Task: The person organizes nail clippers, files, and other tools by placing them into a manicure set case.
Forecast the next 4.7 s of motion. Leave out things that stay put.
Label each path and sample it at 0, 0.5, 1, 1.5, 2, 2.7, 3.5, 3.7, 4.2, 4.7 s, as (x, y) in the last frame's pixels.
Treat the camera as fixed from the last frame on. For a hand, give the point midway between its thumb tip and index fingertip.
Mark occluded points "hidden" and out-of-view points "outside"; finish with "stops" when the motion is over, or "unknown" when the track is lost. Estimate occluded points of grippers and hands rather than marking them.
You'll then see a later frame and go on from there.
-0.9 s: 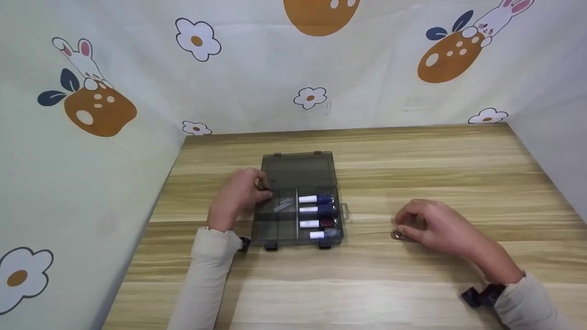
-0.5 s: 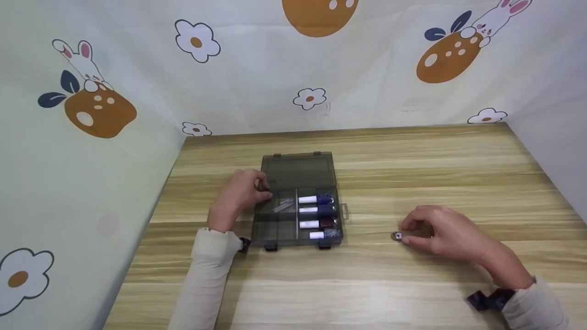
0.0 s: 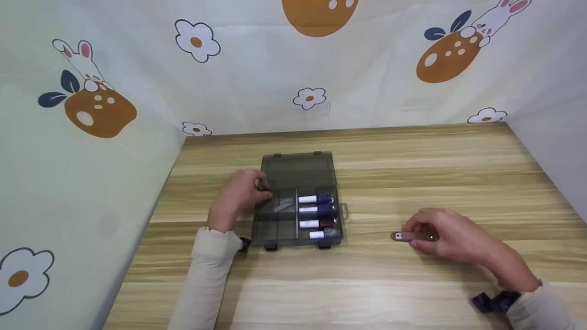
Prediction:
silver nail clipper: (414, 237) (408, 230) (395, 219) (374, 212) (346, 210) (317, 216) (299, 221) (294, 222) (282, 222) (281, 230)
right hand: (406, 242) (400, 235) (390, 225) (372, 217) (344, 216) (312, 222) (296, 225) (291, 225) (281, 226) (277, 227)

